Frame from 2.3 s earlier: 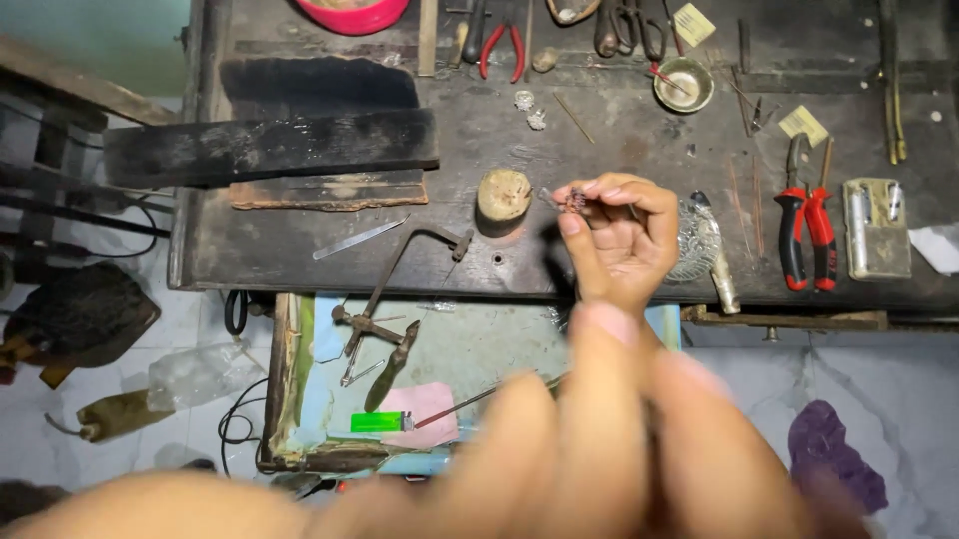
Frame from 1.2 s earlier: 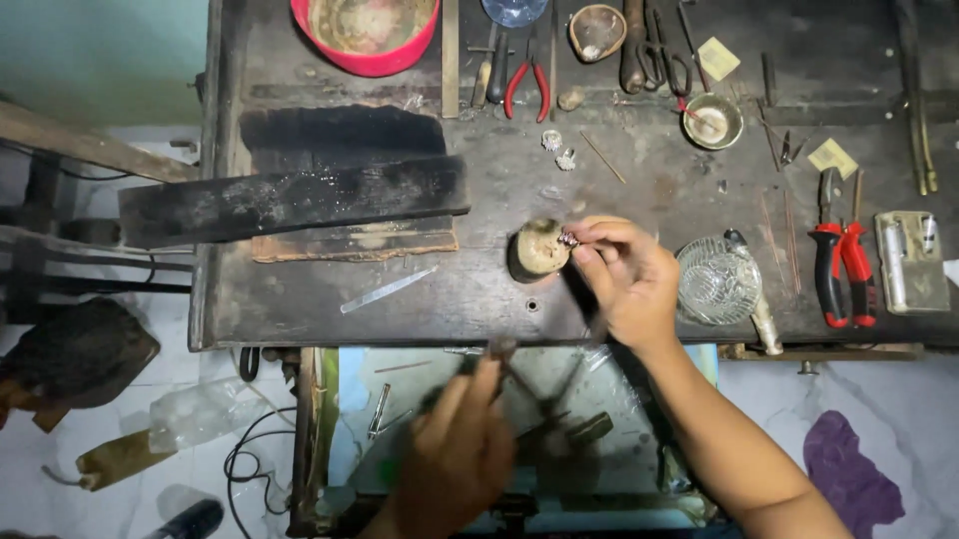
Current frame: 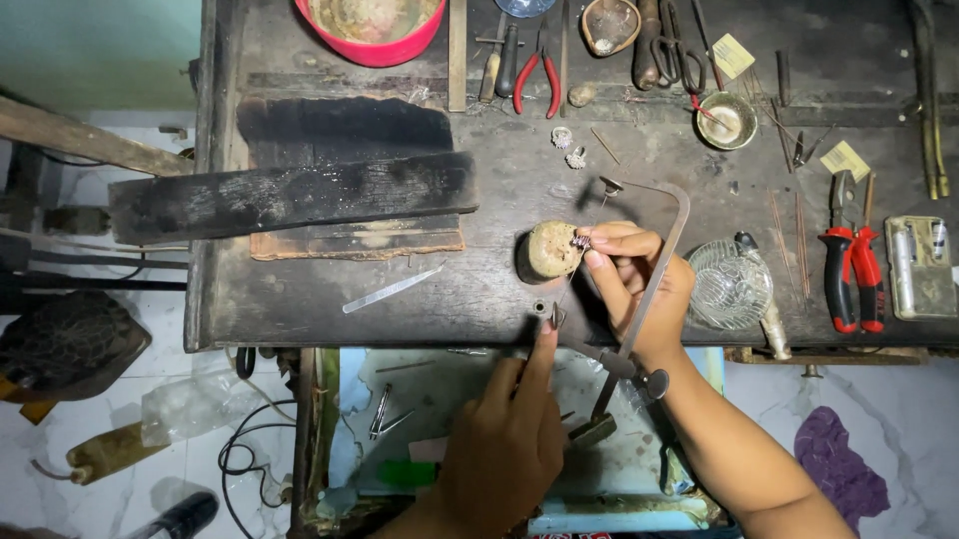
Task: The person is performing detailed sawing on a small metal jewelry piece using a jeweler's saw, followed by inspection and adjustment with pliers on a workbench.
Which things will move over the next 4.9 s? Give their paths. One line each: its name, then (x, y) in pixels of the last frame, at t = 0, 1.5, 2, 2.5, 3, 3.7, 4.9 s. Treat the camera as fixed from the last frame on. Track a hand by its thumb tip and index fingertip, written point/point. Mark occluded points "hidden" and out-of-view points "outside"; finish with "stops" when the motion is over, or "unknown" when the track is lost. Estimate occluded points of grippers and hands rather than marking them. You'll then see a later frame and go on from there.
jeweler's saw: (617, 322) (528, 303) (506, 300) (503, 302) (501, 302) (489, 443) (458, 408)
small metal jewelry piece: (580, 241) (579, 242) (578, 244) (576, 244) (577, 243) (602, 237) (555, 310)
left hand: (546, 392)/(553, 331) (514, 398)/(522, 358) (509, 388)/(520, 344) (506, 390)/(520, 348) (507, 390)/(523, 348) (452, 511)/(473, 490) (582, 473)/(549, 463)
right hand: (591, 256)/(599, 253) (592, 255)/(602, 258) (592, 255)/(600, 257) (590, 255)/(597, 258) (591, 254)/(599, 257) (611, 252)/(628, 244) (555, 328)/(601, 311)

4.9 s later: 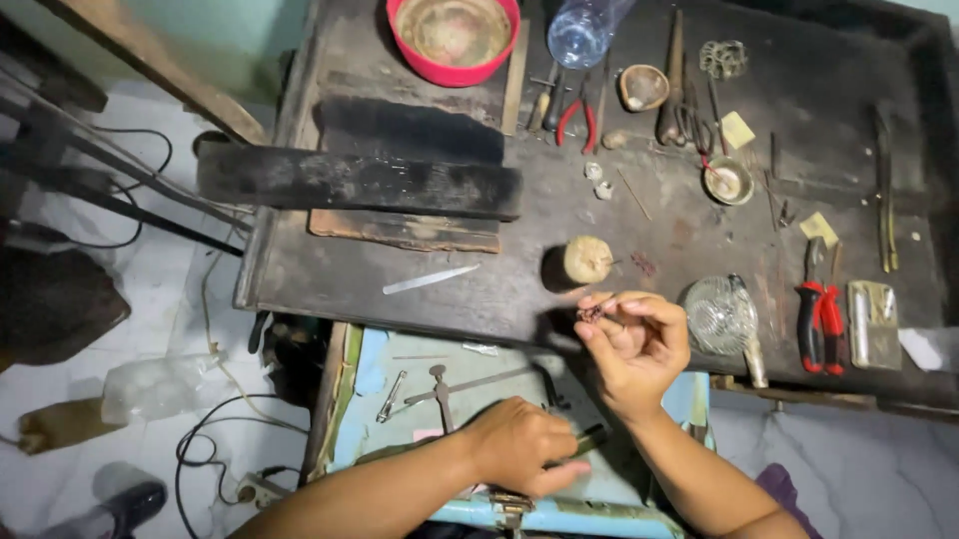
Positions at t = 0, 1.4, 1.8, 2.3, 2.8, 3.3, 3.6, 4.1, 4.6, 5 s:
small metal jewelry piece: (589, 313) (670, 332) (680, 346) (677, 346) (655, 346) (643, 385) (642, 390) (624, 384) (603, 379) (601, 373)
small olive-colored sanding strip: (589, 439) (589, 439) (589, 439) (589, 439) (589, 439) (589, 439) (603, 450) (616, 377) (586, 341) (600, 375)
left hand: (587, 470)/(556, 460) (593, 447)/(554, 453) (593, 444)/(557, 452) (596, 449)/(559, 454) (500, 415)/(484, 406) (559, 469)/(554, 441) (573, 453)/(584, 445) (591, 378)/(590, 374) (569, 352)/(583, 352) (572, 372)/(574, 370)
right hand: (586, 329)/(631, 317) (697, 338)/(677, 326) (709, 351)/(681, 336) (702, 343)/(676, 332) (660, 347)/(673, 330) (640, 399)/(650, 380) (642, 401)/(652, 382) (598, 380)/(616, 337) (598, 385)/(611, 353) (587, 385)/(601, 342)

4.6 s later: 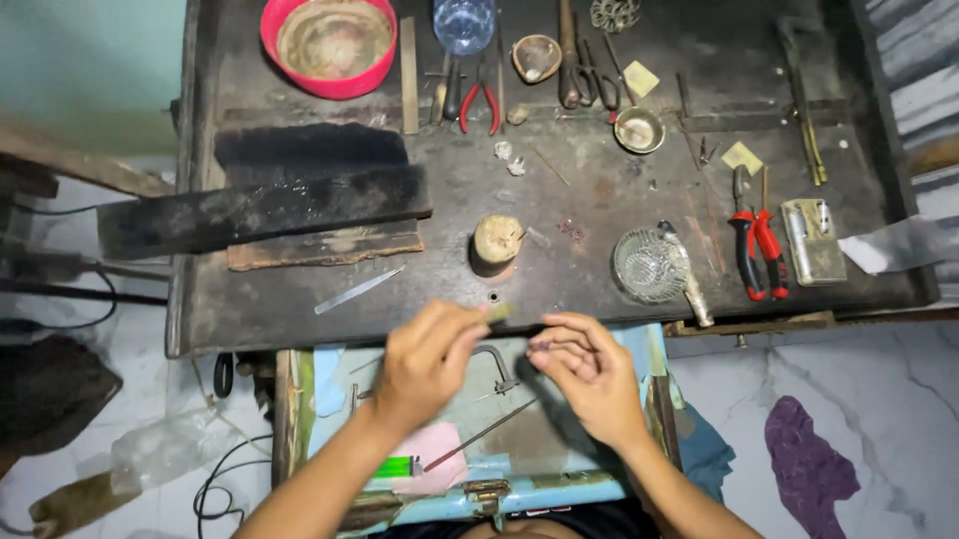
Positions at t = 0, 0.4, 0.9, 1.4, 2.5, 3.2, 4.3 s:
small metal jewelry piece: (536, 347) (533, 342) (528, 336) (517, 336) (509, 347) (506, 345) (528, 330)
small olive-colored sanding strip: (498, 314) (525, 344) (479, 316) (477, 311) (508, 330) (500, 327) (473, 302)
left hand: (484, 329)/(499, 326) (498, 348)/(499, 345) (474, 338)/(476, 326) (462, 325)/(468, 326) (482, 327)/(491, 318) (461, 318)/(482, 317) (462, 318)/(463, 321)
right hand: (533, 355)/(539, 321) (521, 357)/(527, 312) (517, 351)/(519, 322) (520, 343)/(538, 296) (517, 351)/(537, 305) (513, 351)/(531, 312) (530, 340)/(538, 312)

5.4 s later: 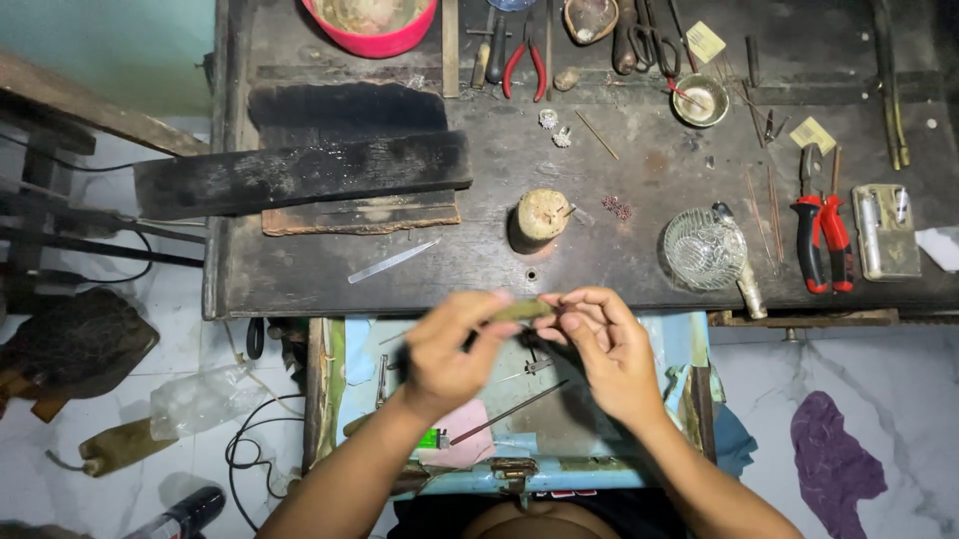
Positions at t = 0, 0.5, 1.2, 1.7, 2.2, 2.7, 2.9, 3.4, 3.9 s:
small metal jewelry piece: (560, 311) (599, 302) hidden hidden hidden (590, 277) (597, 276) (607, 280) (607, 280)
small coppery jewelry piece: (616, 207) (616, 207) (609, 201) (587, 268) hidden hidden hidden (620, 275) (620, 275)
small olive-colored sanding strip: (520, 311) (492, 283) (543, 357) (547, 360) (551, 364) (551, 356) (549, 340) (540, 333) (588, 198)
left hand: (518, 316)/(513, 300) (500, 306)/(497, 302) (536, 370)/(539, 351) (536, 372)/(535, 357) (539, 378)/(540, 361) (528, 356)/(539, 351) (527, 344)/(538, 327) (527, 342)/(534, 316) (510, 328)/(514, 304)
right hand: (569, 315)/(561, 300) (605, 305)/(585, 298) (621, 195)/(606, 191) (603, 253)/(593, 236) (566, 284)/(562, 255) (595, 281)/(588, 268) (604, 284)/(596, 268) (558, 343)/(554, 324) (589, 216)/(591, 215)

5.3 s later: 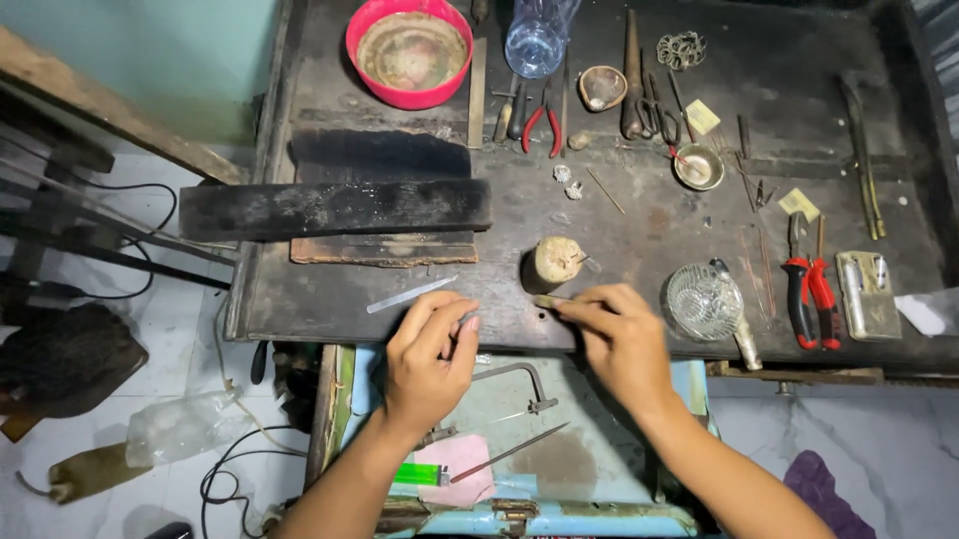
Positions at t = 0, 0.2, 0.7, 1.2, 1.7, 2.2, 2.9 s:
small olive-colored sanding strip: (550, 302) (524, 323) (515, 243) (522, 304) (580, 290) (510, 306) (590, 388)
left hand: (472, 316)/(476, 304) (512, 336)/(521, 316) (502, 270)/(506, 251) (504, 327)/(515, 317) (558, 317)/(568, 305) (490, 328)/(509, 320) (548, 398)/(590, 384)
right hand: (576, 309)/(555, 308) (549, 329)/(524, 331) (588, 333)/(591, 334) (687, 343)/(685, 335) (715, 361)/(714, 362) (711, 367)/(725, 353) (689, 352)/(748, 292)

